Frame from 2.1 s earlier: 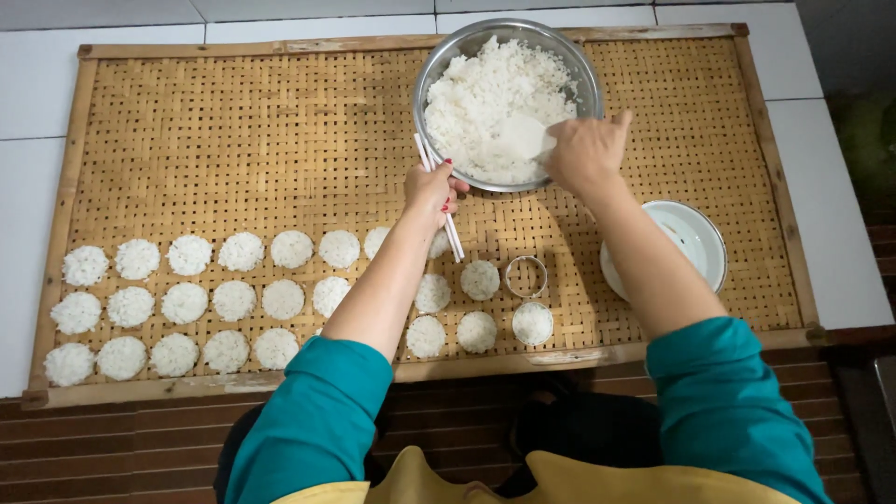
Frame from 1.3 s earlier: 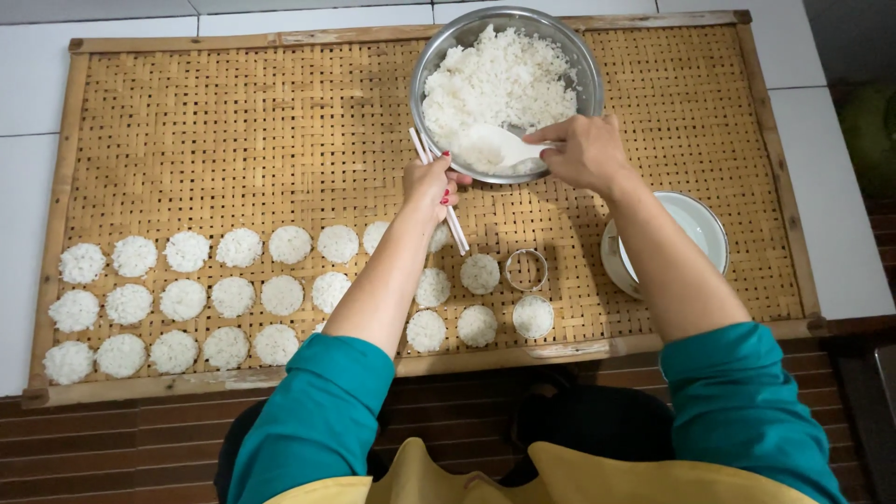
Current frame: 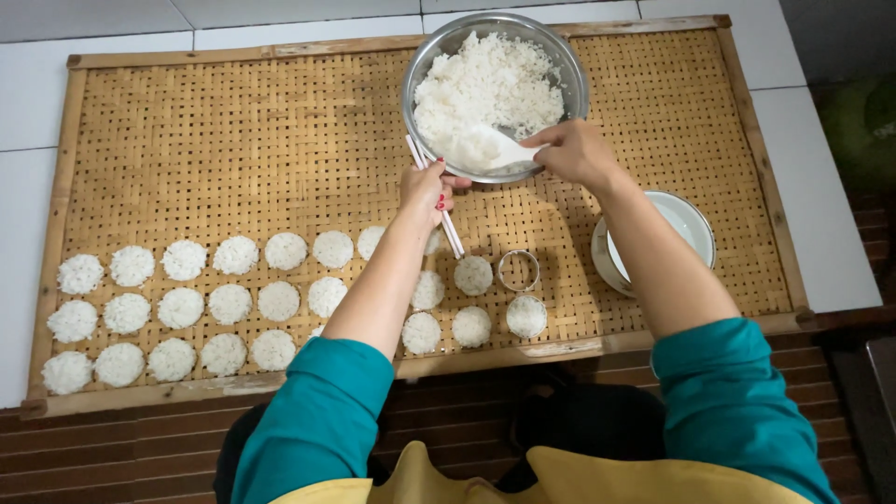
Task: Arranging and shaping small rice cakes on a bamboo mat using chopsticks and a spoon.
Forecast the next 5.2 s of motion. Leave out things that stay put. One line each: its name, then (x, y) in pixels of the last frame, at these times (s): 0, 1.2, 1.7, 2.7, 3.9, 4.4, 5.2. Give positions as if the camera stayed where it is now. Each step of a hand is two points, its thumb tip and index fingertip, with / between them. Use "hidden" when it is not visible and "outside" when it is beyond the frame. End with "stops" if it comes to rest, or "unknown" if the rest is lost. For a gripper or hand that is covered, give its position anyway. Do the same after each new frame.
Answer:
white plastic rice spoon: (504, 148) (548, 253) (545, 256) (505, 138) (531, 157) stops
white chopstick: (440, 195) (390, 271) (390, 265) (443, 238) (465, 232) (484, 243) (487, 250)
white chopstick: (433, 196) (382, 274) (383, 268) (414, 269) (554, 300) (557, 306) (596, 275)
portion of sticky rice: (473, 146) (520, 251) (517, 268) (523, 270) stops
left hand: (438, 160)/(440, 163) (376, 224)/(406, 231) (370, 219)/(404, 228) (419, 222)/(437, 230) (472, 205)/(484, 225) (494, 218)/(494, 244) (492, 224)/(500, 249)
right hand: (542, 159)/(524, 147) (580, 269)/(566, 257) (588, 280)/(562, 259) (537, 152)/(528, 135) (559, 309)/(561, 305) (545, 307)/(542, 302) (631, 273)/(615, 275)

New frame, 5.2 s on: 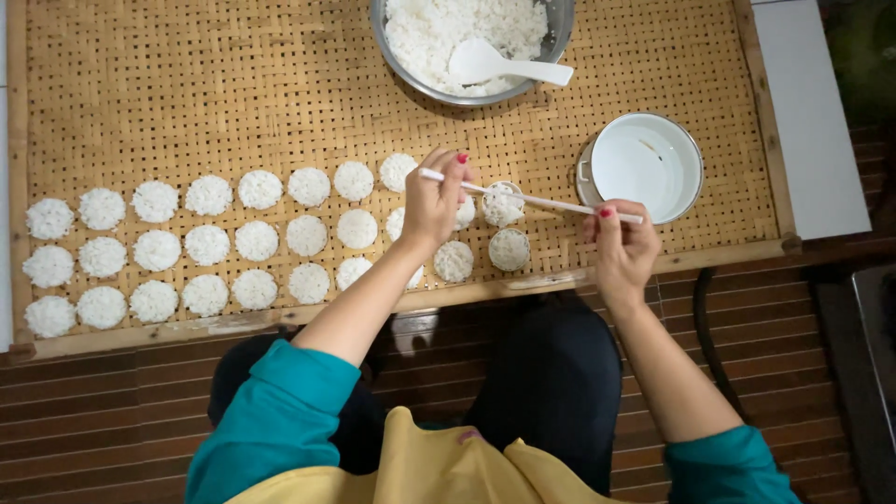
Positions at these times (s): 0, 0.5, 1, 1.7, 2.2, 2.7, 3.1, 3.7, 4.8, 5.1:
white chopstick: (456, 182) (437, 214) (444, 216) (448, 216) (447, 215) (447, 218) (447, 219) stops
white chopstick: (574, 207) (562, 229) (554, 223) (564, 227) (565, 222) (564, 217) (556, 218) (564, 226) (573, 225) (578, 224)
left hand: (460, 153)/(472, 180) (437, 189)/(450, 214) (446, 191)/(459, 217) (452, 190)/(463, 217) (450, 194)/(460, 218) (450, 195)/(461, 220) (450, 196)/(460, 219) (458, 199)/(468, 220) stops
right hand: (611, 205)/(594, 207) (602, 217)/(585, 224) (592, 215)/(576, 221) (612, 221)/(595, 224) (602, 221)/(587, 222) (598, 214)/(580, 215) (585, 215)/(568, 219) (608, 224)/(591, 227) (615, 229)/(599, 228) (615, 228)/(596, 228)

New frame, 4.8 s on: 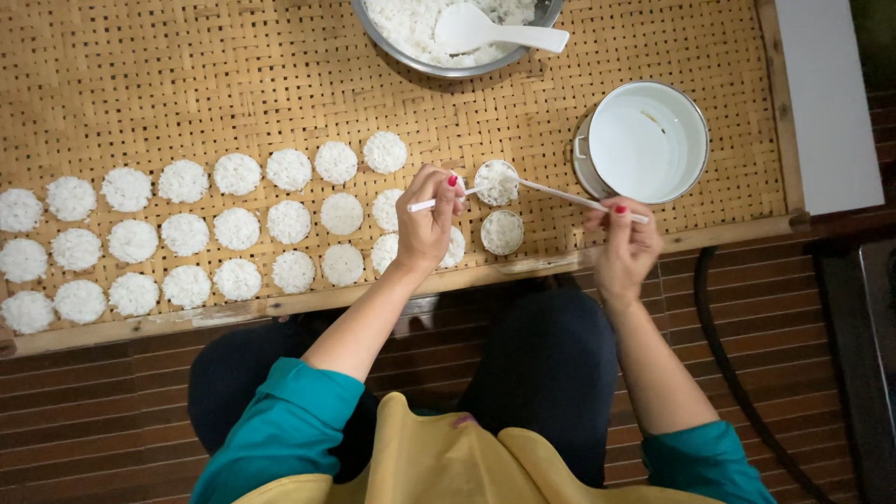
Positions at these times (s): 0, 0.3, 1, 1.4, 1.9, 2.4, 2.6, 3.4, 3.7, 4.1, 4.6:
white chopstick: (577, 199) (582, 198) (585, 208) (585, 216) (578, 213) (574, 208) (578, 206) (556, 188) (556, 192) (555, 189) (564, 192)
right hand: (622, 202)/(604, 201) (621, 202)/(601, 202) (630, 214)/(612, 213) (631, 221)/(613, 220) (623, 218)/(602, 218) (617, 212)/(598, 212) (619, 210)/(600, 209) (597, 193)/(577, 193) (590, 196)/(573, 196) (598, 191)/(580, 192) (611, 191)/(591, 195)

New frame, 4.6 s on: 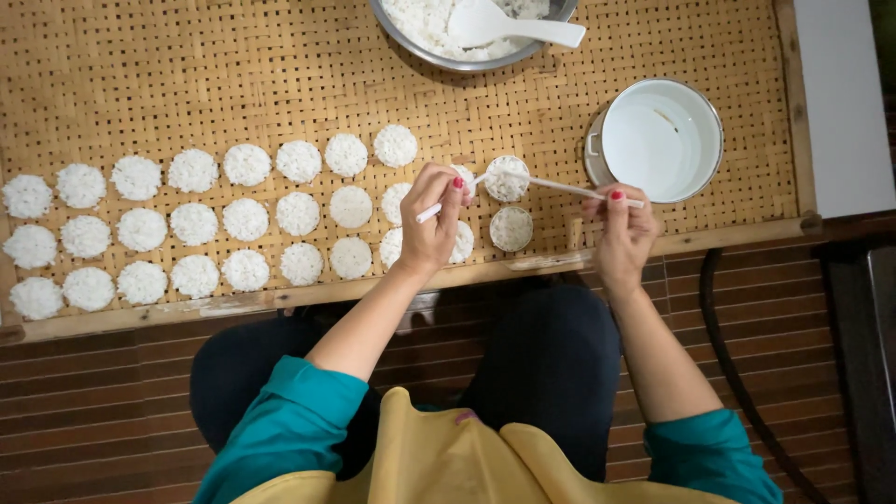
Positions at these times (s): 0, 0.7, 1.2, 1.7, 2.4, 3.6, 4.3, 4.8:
right hand: (621, 189)/(601, 193) (612, 187)/(594, 190) (619, 187)/(600, 189) (617, 188)/(598, 189) (624, 192)/(604, 192) (615, 195)/(598, 198) (629, 193)/(612, 196) (630, 198)/(619, 202)

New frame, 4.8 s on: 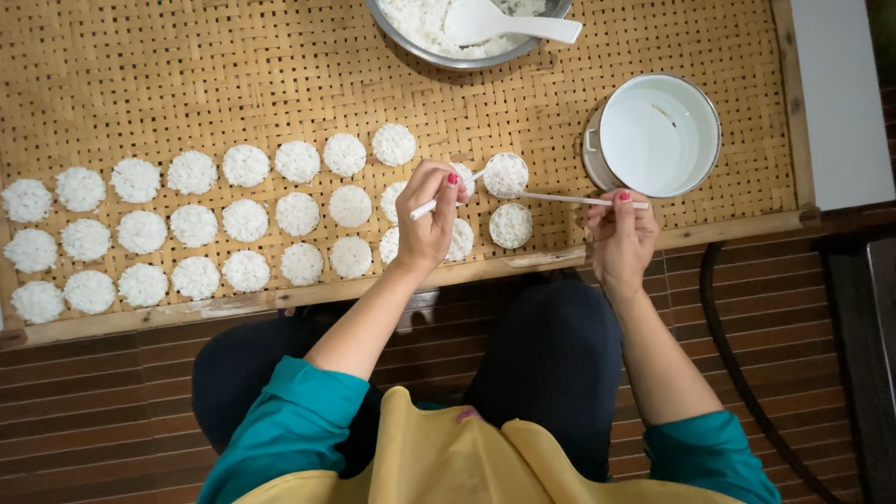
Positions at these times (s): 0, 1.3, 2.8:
white chopstick: (578, 200) (599, 199) (592, 193)
right hand: (628, 193)/(617, 197) (656, 199)/(640, 200) (637, 198)/(620, 196)

